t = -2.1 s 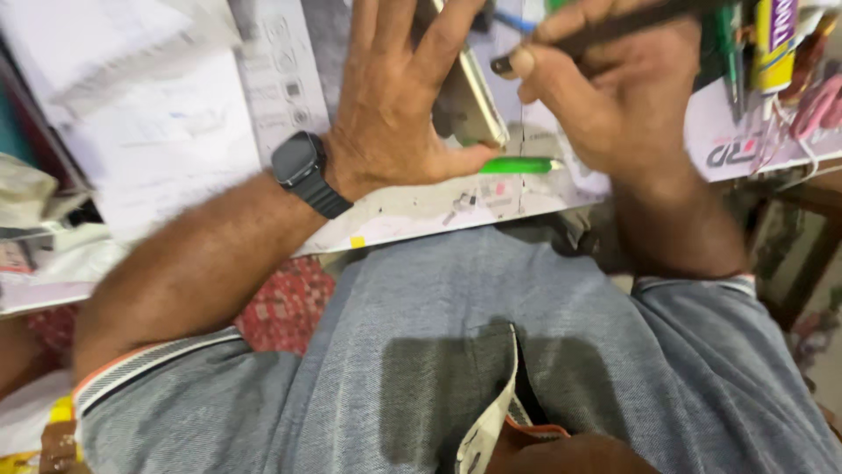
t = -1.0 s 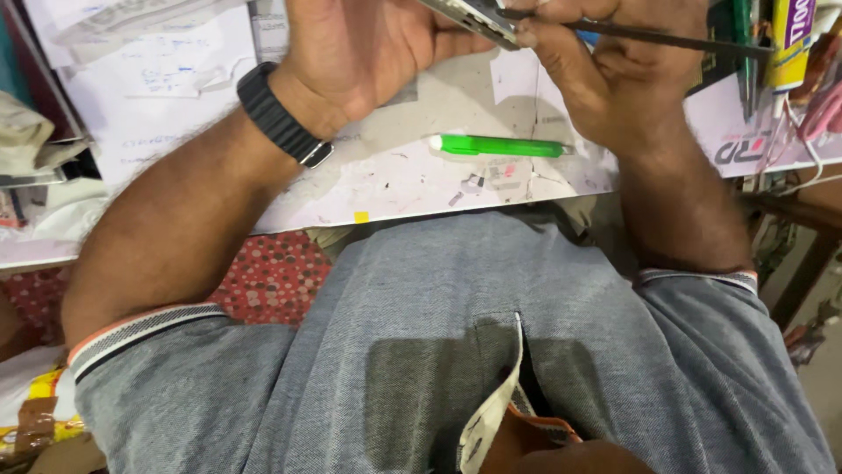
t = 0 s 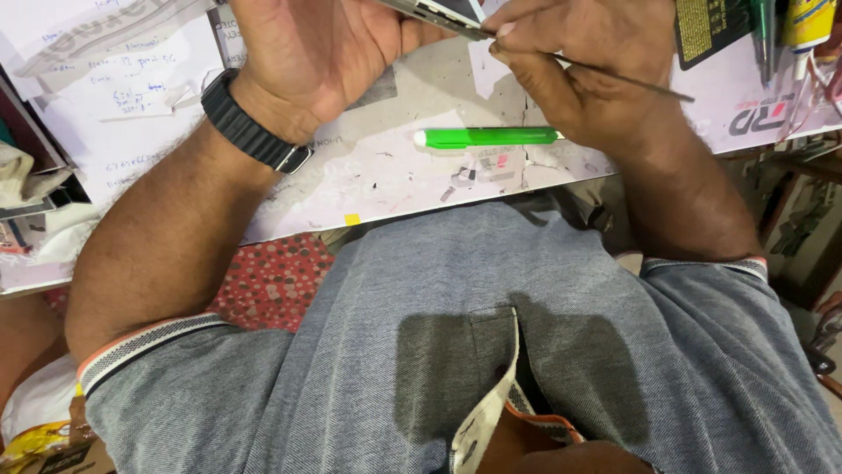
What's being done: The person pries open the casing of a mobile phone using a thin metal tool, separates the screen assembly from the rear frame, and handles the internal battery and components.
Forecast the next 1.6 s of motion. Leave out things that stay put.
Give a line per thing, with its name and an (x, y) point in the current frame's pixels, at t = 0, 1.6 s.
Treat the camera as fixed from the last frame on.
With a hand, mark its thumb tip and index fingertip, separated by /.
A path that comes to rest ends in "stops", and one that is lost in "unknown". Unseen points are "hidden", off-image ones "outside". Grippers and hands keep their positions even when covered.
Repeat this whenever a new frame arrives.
white and gold smartphone: (445, 13) (433, 43)
thin flat metal pry tool: (592, 67) outside
right hand: (508, 46)/(515, 42) (438, 96)/outside

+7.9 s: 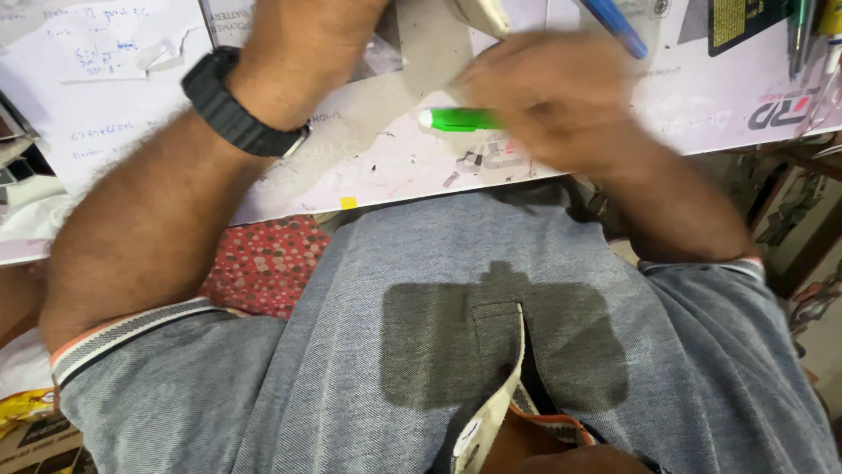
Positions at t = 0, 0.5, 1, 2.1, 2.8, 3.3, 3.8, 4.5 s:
thin flat metal pry tool: hidden (715, 103) (612, 153) (609, 144) (608, 142) (595, 151) (641, 109) (633, 117)
right hand: (449, 99)/(451, 90) (607, 50)/(624, 45) (516, 75)/(550, 72) (518, 47)/(560, 51) (539, 31)/(566, 36) (551, 31)/(557, 42) (541, 19)/(574, 28) (555, 29)/(577, 38)

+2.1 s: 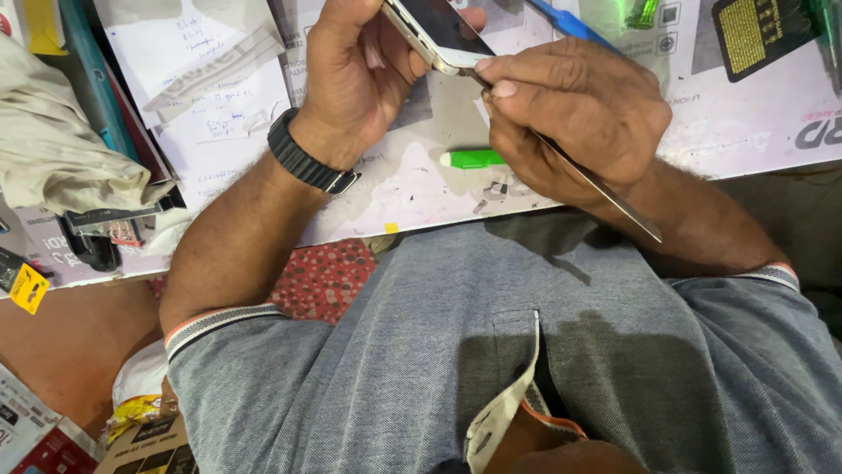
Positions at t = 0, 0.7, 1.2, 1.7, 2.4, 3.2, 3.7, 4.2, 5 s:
white and gold smartphone: (438, 30) (447, 26) (442, 33) (441, 29) (442, 33) (444, 40) (440, 53) (452, 60) (467, 71)
thin flat metal pry tool: (568, 159) (570, 158) (563, 166) (601, 128) (599, 135) (565, 169) (667, 95) (542, 41) hidden
left hand: outside outside outside outside outside outside/(393, 15) (381, 16)/(415, 7) (413, 27)/(416, 23) unknown
right hand: (488, 89)/(506, 90) (505, 75)/(512, 78) (517, 73)/(510, 83) (509, 66)/(525, 71) (523, 71)/(535, 77) (498, 100)/(513, 83) (528, 81)/(538, 68) (466, 95)/(485, 46) (489, 81)/(505, 64)

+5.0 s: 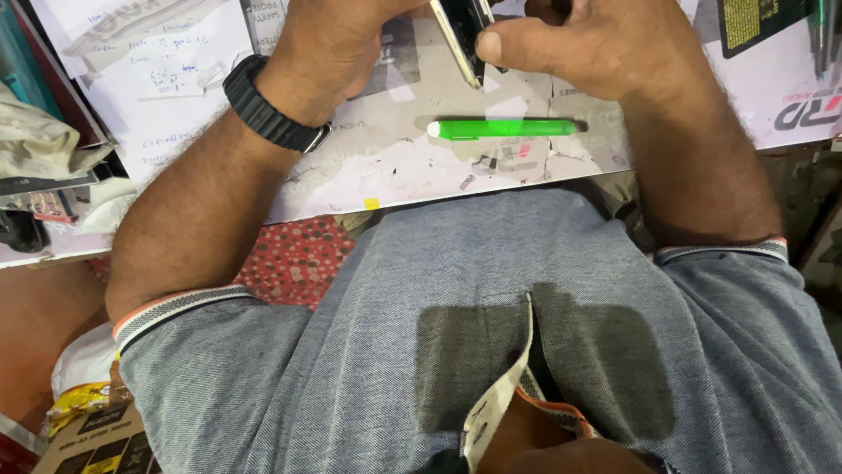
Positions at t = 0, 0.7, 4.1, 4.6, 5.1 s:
white and gold smartphone: (463, 33) (461, 29) outside outside (458, 28)
right hand: (487, 45)/(503, 28) (489, 52)/(503, 30) (520, 57)/outside outside outside

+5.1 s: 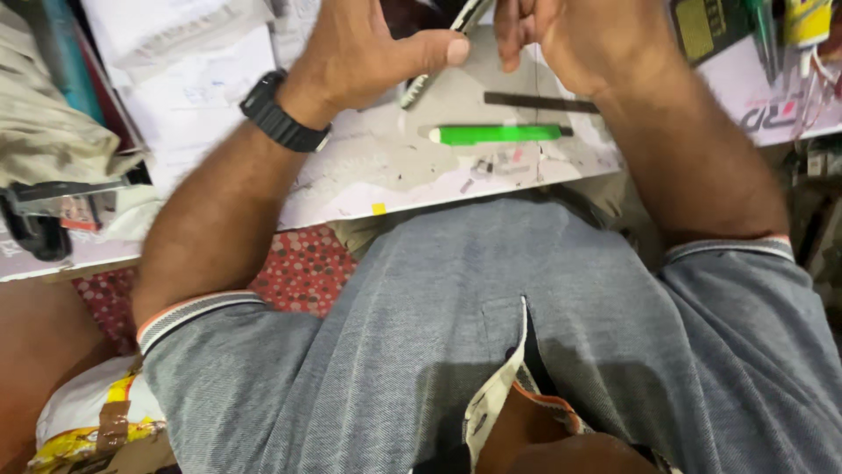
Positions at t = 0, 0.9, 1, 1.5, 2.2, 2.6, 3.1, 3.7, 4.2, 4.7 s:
white and gold smartphone: (447, 42) (438, 10) (440, 10) (444, 7) (446, 18) (463, 23) (475, 24) (438, 12) (433, 5) (432, 16)
left hand: (454, 56)/(440, 2) outside/(395, 1) outside (432, 0)/outside (446, 24)/outside (465, 64)/outside (472, 65)/outside outside outside outside
right hand: outside/(502, 15) (453, 70)/outside (452, 70)/outside (455, 66)/outside (461, 55)/outside (484, 4)/outside outside (457, 52)/outside (446, 52)/outside (449, 38)/outside

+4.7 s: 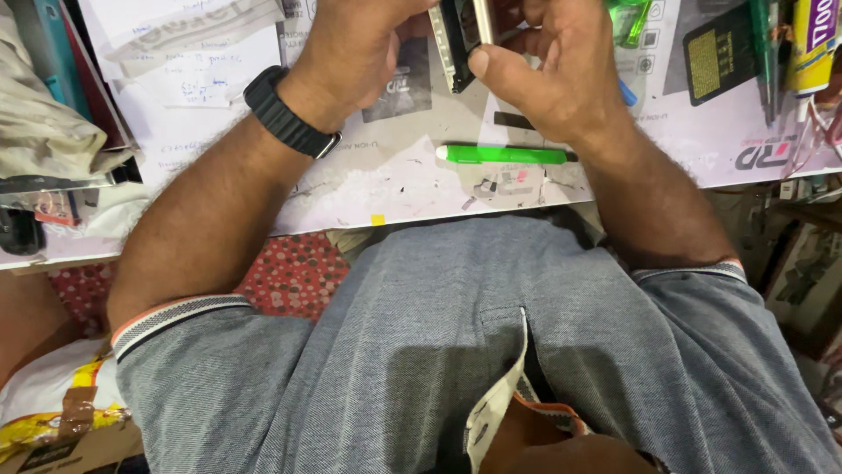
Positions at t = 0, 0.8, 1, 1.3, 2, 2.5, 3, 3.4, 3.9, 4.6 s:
white and gold smartphone: (460, 36) (465, 41) (460, 35) (451, 15) (470, 13) (476, 6) outside (467, 5) (456, 9) (456, 14)
left hand: outside (421, 12)/(437, 28) (431, 8)/(441, 7) outside outside outside (451, 9)/outside (448, 4)/outside outside outside
right hand: (477, 59)/(489, 16) (461, 68)/(480, 13) (463, 69)/(490, 12) (466, 69)/outside (485, 54)/outside (517, 49)/outside (532, 41)/outside (500, 56)/outside (469, 70)/outside (550, 23)/outside

